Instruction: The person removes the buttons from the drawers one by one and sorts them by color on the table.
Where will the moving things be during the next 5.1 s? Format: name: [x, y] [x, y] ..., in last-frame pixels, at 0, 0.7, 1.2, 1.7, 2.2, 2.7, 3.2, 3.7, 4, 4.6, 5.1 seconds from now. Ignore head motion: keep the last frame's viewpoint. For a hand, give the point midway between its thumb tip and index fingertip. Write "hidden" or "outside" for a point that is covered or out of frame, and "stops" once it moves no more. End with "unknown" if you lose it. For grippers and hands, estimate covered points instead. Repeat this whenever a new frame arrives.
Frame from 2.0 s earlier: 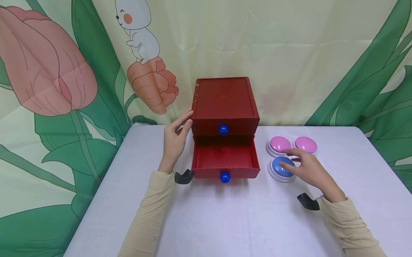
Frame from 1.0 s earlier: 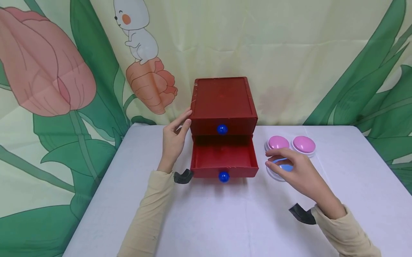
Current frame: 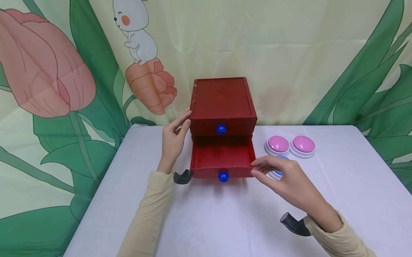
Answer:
right hand: [255, 172] [239, 181] [233, 180] [228, 179] [224, 181] [223, 180] [224, 178] [223, 177] [222, 177] [223, 171] [223, 166]

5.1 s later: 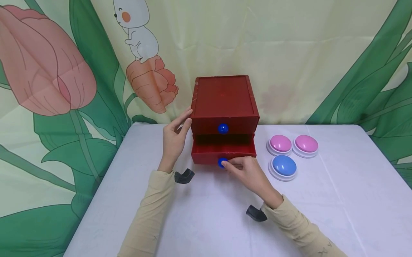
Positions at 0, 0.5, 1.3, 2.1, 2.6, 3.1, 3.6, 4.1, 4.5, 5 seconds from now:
red drawer with blue knob: [223, 151] [223, 147] [223, 142] stops
right hand: [224, 166] [224, 159] [224, 148] [226, 148] [230, 154] [226, 156] [224, 158] [223, 161] [223, 165] [223, 169]

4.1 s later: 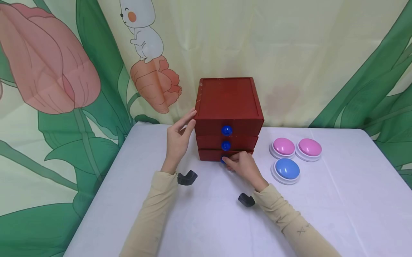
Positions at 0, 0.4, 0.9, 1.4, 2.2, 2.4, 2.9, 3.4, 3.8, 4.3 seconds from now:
red drawer with blue knob: [225, 155] [225, 157] [226, 160] [226, 163] [226, 166] [226, 167] [226, 169] stops
right hand: [226, 163] [226, 166] [226, 171] [226, 176] [226, 183] [226, 184] [226, 186] [226, 190] [229, 189] [235, 179]

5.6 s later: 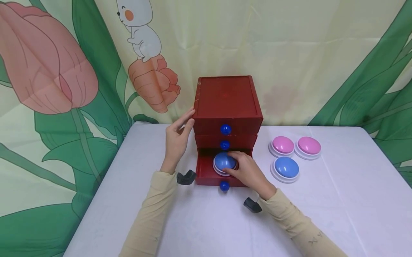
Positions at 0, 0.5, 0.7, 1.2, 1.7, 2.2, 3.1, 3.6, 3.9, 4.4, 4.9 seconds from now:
blue button with white base: [225, 163] [224, 163] [225, 163] [226, 164] [232, 164] [247, 164] [287, 155] [306, 157] [313, 161] [317, 166] [316, 170]
right hand: [227, 163] [226, 163] [225, 163] [227, 163] [233, 163] [249, 164] [290, 154] [310, 156] [316, 159] [320, 164] [319, 168]

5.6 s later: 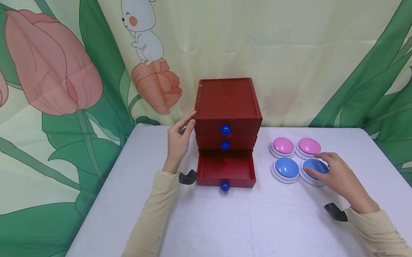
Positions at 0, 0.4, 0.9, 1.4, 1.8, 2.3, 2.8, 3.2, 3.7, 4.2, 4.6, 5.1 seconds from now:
red drawer with blue knob: [226, 171] [226, 171] [226, 171] [226, 171] [226, 171] [226, 171] [226, 171] [226, 171] [226, 170] [226, 168] [226, 164] [225, 161]
right hand: [312, 165] [298, 160] [274, 164] [256, 175] [245, 181] [239, 186] [231, 189] [228, 191] [227, 189] [228, 185] [228, 179] [227, 174]

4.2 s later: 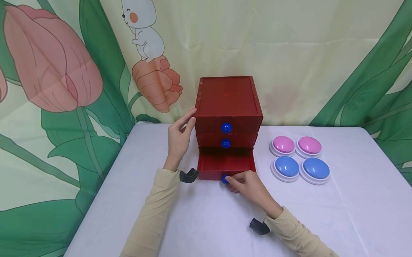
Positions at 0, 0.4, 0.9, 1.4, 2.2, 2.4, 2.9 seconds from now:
red drawer with blue knob: [226, 166] [226, 163] [225, 160] [225, 156] [226, 153] stops
right hand: [228, 183] [228, 178] [227, 172] [227, 166] [227, 159] [227, 158] [231, 156]

